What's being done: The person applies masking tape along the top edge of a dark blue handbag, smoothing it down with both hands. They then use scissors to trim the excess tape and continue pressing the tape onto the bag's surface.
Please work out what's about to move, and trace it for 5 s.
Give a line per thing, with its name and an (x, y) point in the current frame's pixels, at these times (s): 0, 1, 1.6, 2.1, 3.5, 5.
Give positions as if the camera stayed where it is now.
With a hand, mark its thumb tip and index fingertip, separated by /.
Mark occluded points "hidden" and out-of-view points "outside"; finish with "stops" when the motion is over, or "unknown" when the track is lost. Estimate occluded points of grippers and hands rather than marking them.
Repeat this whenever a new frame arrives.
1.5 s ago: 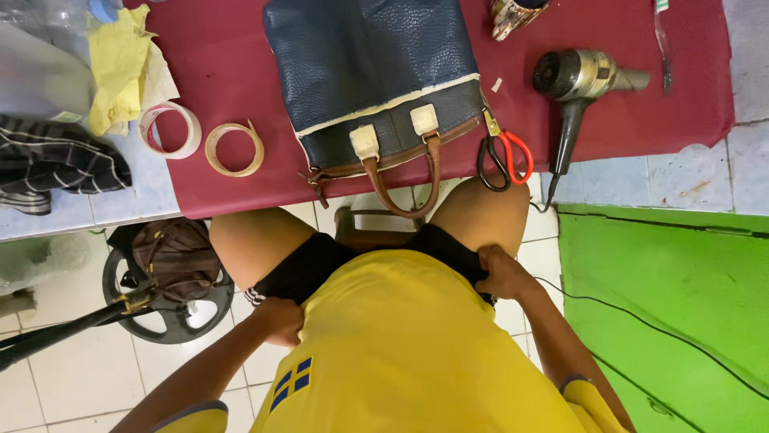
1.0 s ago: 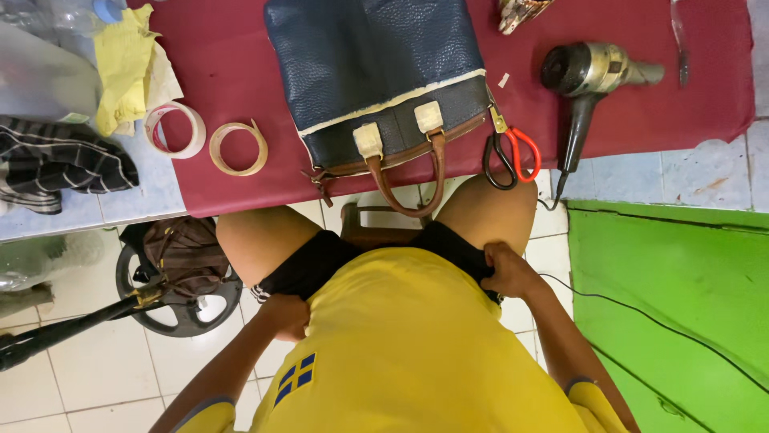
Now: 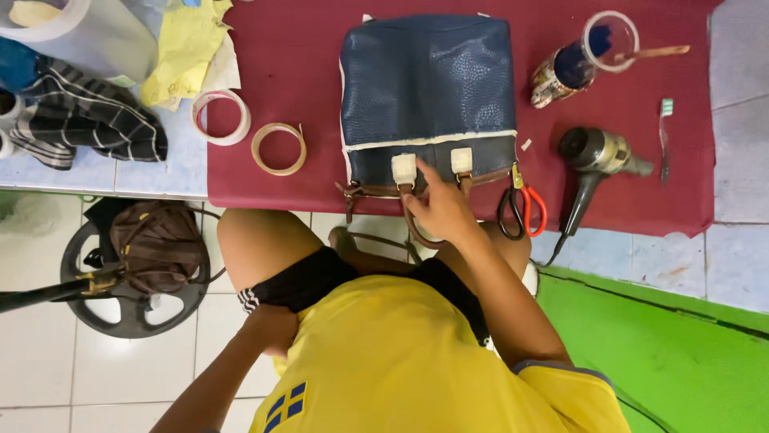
right hand: (405, 203)/(417, 159) (404, 191)/(405, 160) (390, 204)/(399, 162) (391, 203)/(399, 161) (402, 219)/(415, 182) (386, 193)/(396, 161)

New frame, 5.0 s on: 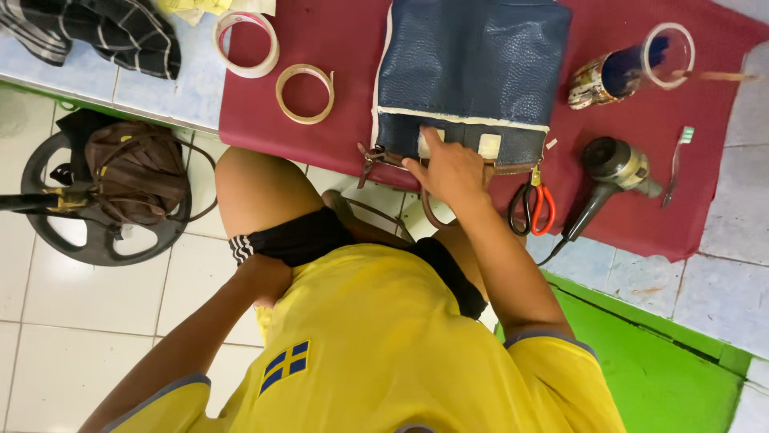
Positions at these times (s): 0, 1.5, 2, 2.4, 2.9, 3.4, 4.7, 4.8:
right hand: (410, 162)/(425, 131) (411, 193)/(418, 164) (437, 171)/(455, 143) (433, 180)/(452, 148) (422, 199)/(451, 159) (463, 216)/(466, 187) (472, 95)/(492, 87) (472, 95)/(496, 92)

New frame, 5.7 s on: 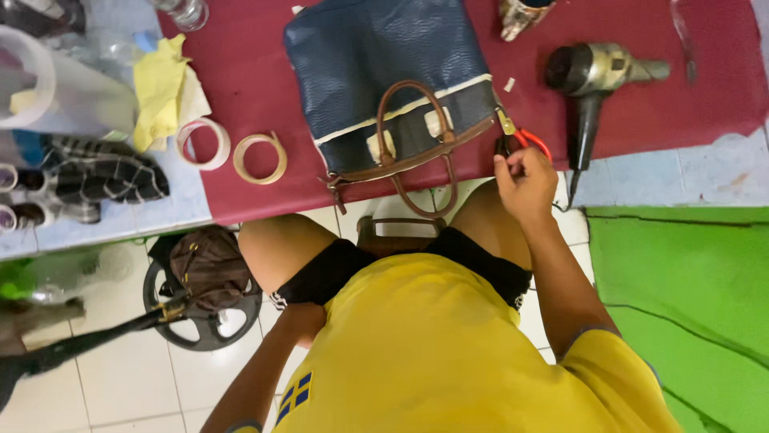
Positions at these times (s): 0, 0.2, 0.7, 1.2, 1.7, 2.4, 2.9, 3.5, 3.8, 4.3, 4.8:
tan masking tape roll: (260, 159) (260, 159) (262, 162) (384, 220) (451, 226) (430, 227) (398, 197) (386, 183) (412, 182) (402, 174) (401, 173)
left hand: (314, 330)/(314, 334) (306, 273)/(302, 276) (285, 183)/(279, 174) (402, 249)/(399, 243) (408, 216)/(409, 203) (402, 231)/(402, 230) (367, 193)/(363, 190) (349, 184)/(351, 184) (356, 184)/(356, 185) (346, 181)/(347, 182) (342, 177)/(343, 179)
right hand: (498, 157)/(510, 164) (483, 174)/(495, 178) (467, 208)/(477, 212) (389, 249)/(391, 240) (445, 254)/(453, 249) (432, 245)/(429, 229) (392, 206)/(377, 200) (382, 193)/(370, 187) (409, 195)/(393, 184) (399, 184)/(391, 181) (403, 189)/(390, 181)

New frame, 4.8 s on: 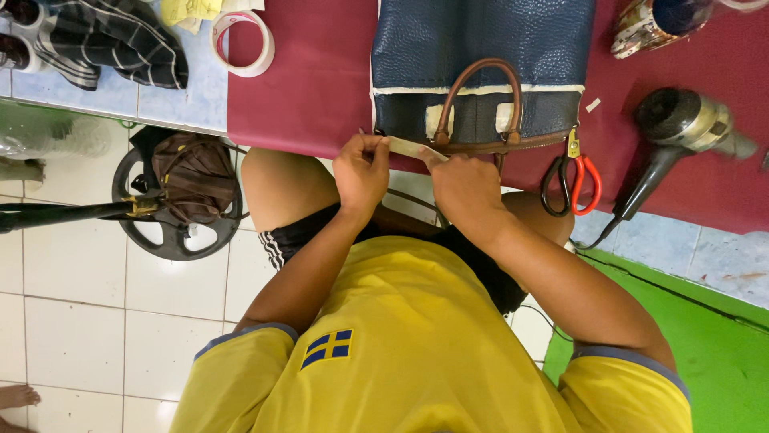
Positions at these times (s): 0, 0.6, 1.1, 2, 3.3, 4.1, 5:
tan masking tape roll: (446, 159) (445, 158) hidden hidden hidden (463, 172) (488, 156)
left hand: (383, 140)/(383, 142) (383, 140)/(383, 142) (383, 138)/(383, 140) (380, 136)/(377, 145) (399, 162)/(400, 144) (400, 165)/(410, 140) (398, 163)/(410, 141)
right hand: (442, 176)/(430, 162) (442, 170)/(425, 153) (440, 168)/(424, 154) (435, 164)/(434, 169) (421, 166)/(423, 150) (445, 168)/(451, 152) (471, 161)/(468, 160)

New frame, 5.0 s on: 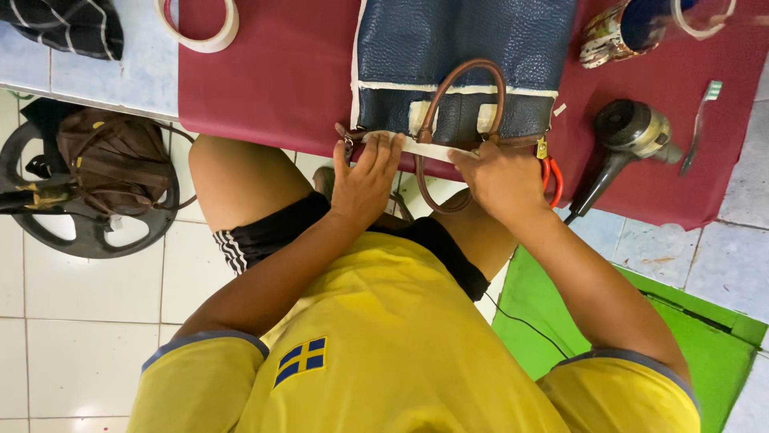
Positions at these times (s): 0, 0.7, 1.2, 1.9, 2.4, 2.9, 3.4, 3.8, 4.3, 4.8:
tan masking tape roll: (476, 156) (475, 158) (476, 155) (475, 153) (474, 154) (498, 152) stops
left hand: (387, 160)/(400, 137) (383, 165)/(402, 137) (384, 162)/(403, 138) (385, 164)/(404, 139) (403, 149)/(408, 133) (405, 142)/(405, 142) (402, 143)/(406, 140) (405, 146)/(406, 141) (408, 147)/(405, 146) (434, 178)/(441, 162)

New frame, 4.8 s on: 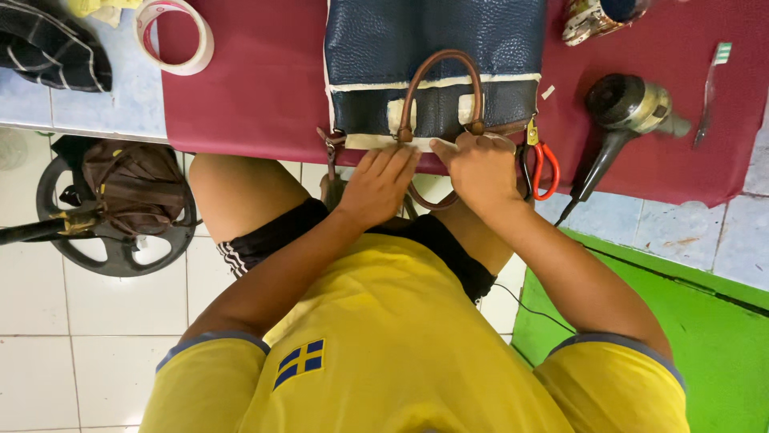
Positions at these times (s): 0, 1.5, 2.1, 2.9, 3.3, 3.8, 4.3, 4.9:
tan masking tape roll: (483, 140) (508, 141) (503, 138) (502, 138) (502, 139) (507, 136) stops
left hand: (410, 173)/(417, 157) (426, 186)/(433, 141) (424, 186)/(434, 141) (424, 186)/(434, 143) (424, 186)/(435, 144) (431, 176)/(449, 136) (434, 169)/(447, 137) (460, 168)/(465, 138)
right hand: (443, 147)/(437, 146) (489, 148)/(482, 145) (486, 142)/(480, 139) stops

